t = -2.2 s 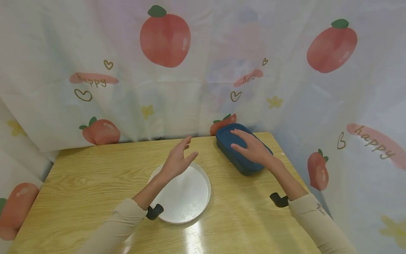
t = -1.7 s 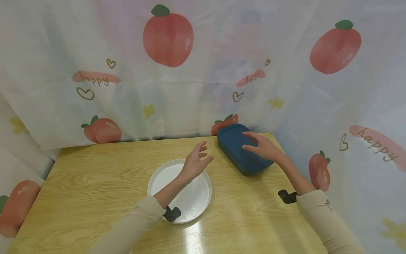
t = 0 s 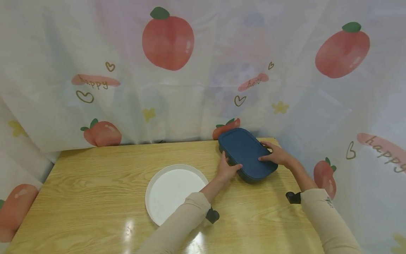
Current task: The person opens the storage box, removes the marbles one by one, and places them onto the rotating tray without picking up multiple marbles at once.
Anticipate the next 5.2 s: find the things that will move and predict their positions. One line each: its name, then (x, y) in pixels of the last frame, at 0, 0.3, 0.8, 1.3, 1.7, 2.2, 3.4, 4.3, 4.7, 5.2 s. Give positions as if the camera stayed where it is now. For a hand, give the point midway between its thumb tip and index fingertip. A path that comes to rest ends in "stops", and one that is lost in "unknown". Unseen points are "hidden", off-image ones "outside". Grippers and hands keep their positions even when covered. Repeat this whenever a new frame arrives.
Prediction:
dark blue storage box: (247, 160) (247, 160) (247, 162) (247, 163) (246, 164) (245, 166) (243, 178) (240, 189) stops
dark blue box lid: (247, 153) (247, 153) (247, 156) (247, 158) (246, 158) (245, 161) (244, 174) (241, 185) stops
left hand: (239, 157) (241, 159) (239, 161) (238, 162) (235, 164) (233, 167) (230, 183) (228, 193) (227, 193) (231, 196)
right hand: (266, 150) (266, 151) (266, 154) (267, 156) (266, 156) (266, 159) (266, 172) (263, 185) stops

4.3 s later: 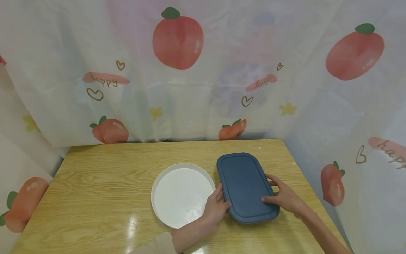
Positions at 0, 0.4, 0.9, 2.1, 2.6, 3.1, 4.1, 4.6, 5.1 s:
dark blue box lid: (247, 186) (246, 187) (246, 187) (246, 187) (246, 187) (247, 186) (266, 169) (280, 172) (293, 174)
left hand: (233, 194) (233, 193) (236, 197) (238, 202) stops
right hand: (269, 186) (269, 188) (269, 188) (247, 213) (247, 217) (247, 216) (287, 189) unknown

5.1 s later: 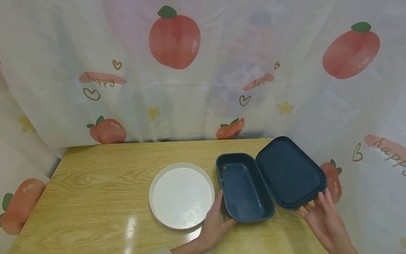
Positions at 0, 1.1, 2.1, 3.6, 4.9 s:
dark blue box lid: (291, 173) (292, 179) (288, 182) hidden (281, 185)
right hand: (325, 184) (328, 189) (326, 199) unknown

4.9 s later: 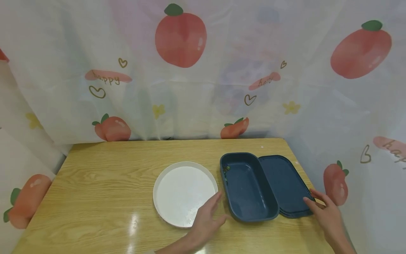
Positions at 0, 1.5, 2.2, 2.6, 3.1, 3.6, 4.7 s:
left hand: (232, 201) (192, 201) (185, 211) (184, 214) (183, 217) stops
right hand: (313, 191) (258, 170) (246, 170) (241, 174) (236, 181) stops

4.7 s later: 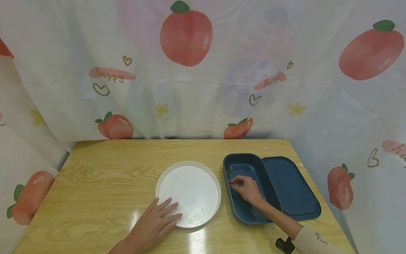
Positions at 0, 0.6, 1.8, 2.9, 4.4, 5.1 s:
brownish glass marble: (231, 183) (233, 176) (192, 181) (182, 180) stops
right hand: (237, 184) (239, 176) (200, 180) (190, 179) (191, 179) (210, 169)

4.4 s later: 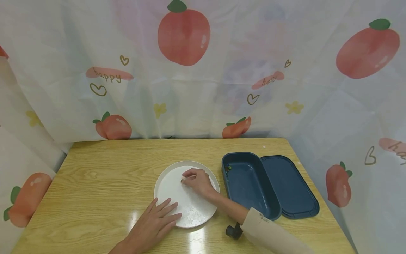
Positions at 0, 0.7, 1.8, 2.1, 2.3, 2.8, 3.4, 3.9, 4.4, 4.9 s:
green glass marble: (228, 176) (228, 176) (228, 176) (228, 176) (228, 176) (228, 178) (229, 178) (230, 176) (229, 168) (216, 168)
right hand: (190, 178) (209, 168) (236, 172) (236, 176) (236, 178) (236, 181) (235, 180) (237, 176) (236, 167) (223, 167)

